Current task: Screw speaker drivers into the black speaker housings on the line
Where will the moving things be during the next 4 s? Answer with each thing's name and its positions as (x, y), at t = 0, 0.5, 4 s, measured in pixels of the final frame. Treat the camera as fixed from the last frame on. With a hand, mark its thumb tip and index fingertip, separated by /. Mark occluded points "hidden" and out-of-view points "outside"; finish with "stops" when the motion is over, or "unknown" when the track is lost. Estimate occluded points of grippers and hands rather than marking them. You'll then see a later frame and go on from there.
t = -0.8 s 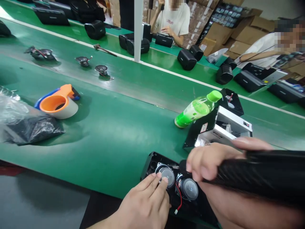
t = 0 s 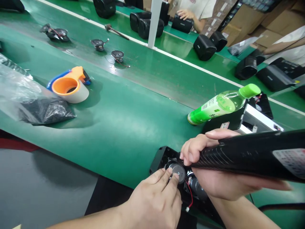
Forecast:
black electric screwdriver: (248, 156) (261, 156) hidden
left hand: (180, 197)/(179, 190) (165, 192)/(166, 142) (159, 183)/(165, 144)

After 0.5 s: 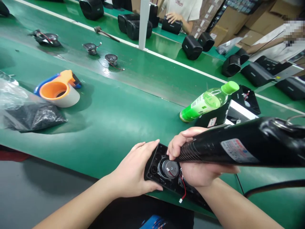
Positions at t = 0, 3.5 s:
black speaker housing: (174, 175) (180, 178)
left hand: (160, 189)/(159, 140) (154, 181)/(158, 142)

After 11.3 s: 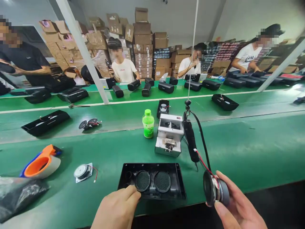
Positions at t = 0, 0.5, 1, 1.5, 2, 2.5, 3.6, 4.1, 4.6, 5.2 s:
round speaker driver with red wire: hidden (197, 179) (185, 177) (176, 176) (173, 177) hidden (172, 175) stops
round speaker driver with red wire: (83, 172) (83, 172) (87, 175) (93, 171) (105, 178) (104, 179) (156, 177) (146, 169) (157, 177) (157, 178)

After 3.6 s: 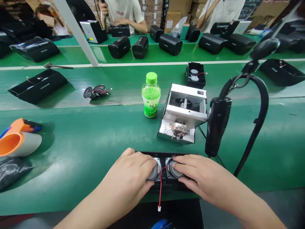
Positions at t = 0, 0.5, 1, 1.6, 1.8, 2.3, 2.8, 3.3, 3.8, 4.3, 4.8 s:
black electric screwdriver: (217, 126) (217, 126) (217, 126) (217, 126) (217, 126) (217, 126) (217, 126) (217, 126) (217, 126) (223, 122) (291, 119)
black speaker housing: (164, 170) (164, 170) (164, 170) (164, 170) (164, 170) (164, 170) (164, 170) (164, 170) (169, 170) (157, 165) (154, 165)
round speaker driver with red wire: (174, 168) (174, 167) (173, 167) (174, 166) (174, 167) (174, 167) (174, 167) (174, 168) (169, 163) stops
round speaker driver with red wire: (153, 169) (139, 167) (155, 168) (154, 167) (155, 167) (155, 167) (156, 167) (154, 167) (154, 168) (150, 159) hidden
left hand: (150, 176)/(157, 169) (138, 175)/(142, 162) (150, 173)/(157, 170) (150, 176)/(157, 166) (150, 176)/(158, 165) (147, 173)/(155, 165) (148, 173)/(155, 167) (147, 175)/(155, 165) (146, 173)/(156, 160) (157, 165)/(162, 156) (162, 169)/(167, 158)
right hand: (181, 175)/(171, 167) (167, 172)/(165, 172) (181, 171)/(175, 174) (181, 176)/(173, 173) (179, 177)/(174, 174) (181, 175)/(173, 172) (180, 175)/(173, 173) (180, 177)/(174, 173) (199, 154)/(204, 140) (220, 121)/(215, 114) outside/(260, 105)

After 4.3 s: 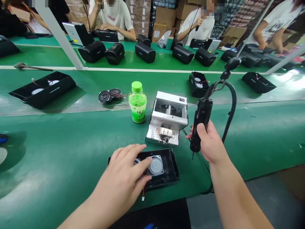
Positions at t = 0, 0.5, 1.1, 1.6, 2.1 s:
black electric screwdriver: (201, 125) (245, 123) (256, 119) (197, 113) (219, 153)
left hand: (144, 171)/(149, 161) (150, 174)/(155, 162) (152, 175)/(154, 163) (159, 185)/(155, 166) (156, 184)/(154, 167)
right hand: (198, 125)/(195, 119) (258, 127)/(225, 112) outside/(234, 98) (230, 115)/(171, 106) (281, 169)/(210, 124)

